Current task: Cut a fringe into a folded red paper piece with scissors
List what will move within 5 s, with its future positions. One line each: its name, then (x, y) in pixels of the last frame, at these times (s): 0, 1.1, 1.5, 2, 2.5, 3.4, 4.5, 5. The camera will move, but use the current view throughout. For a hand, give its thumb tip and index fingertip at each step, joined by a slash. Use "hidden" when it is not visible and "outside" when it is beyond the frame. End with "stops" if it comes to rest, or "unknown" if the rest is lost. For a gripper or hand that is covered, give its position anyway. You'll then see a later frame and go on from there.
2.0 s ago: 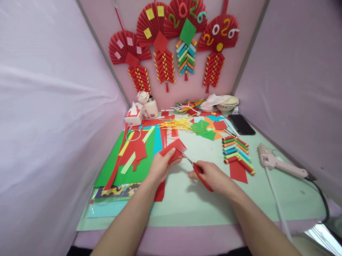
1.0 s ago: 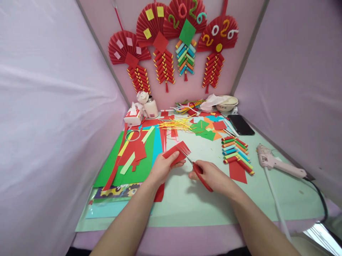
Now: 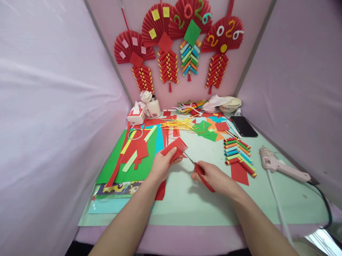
left hand: (177, 148)/(180, 149) (178, 148)/(181, 151) (178, 149)/(181, 151) (178, 149)/(181, 151) (182, 152)/(185, 155) (182, 152)/(184, 155) (179, 149)/(182, 151) (178, 149)/(181, 151)

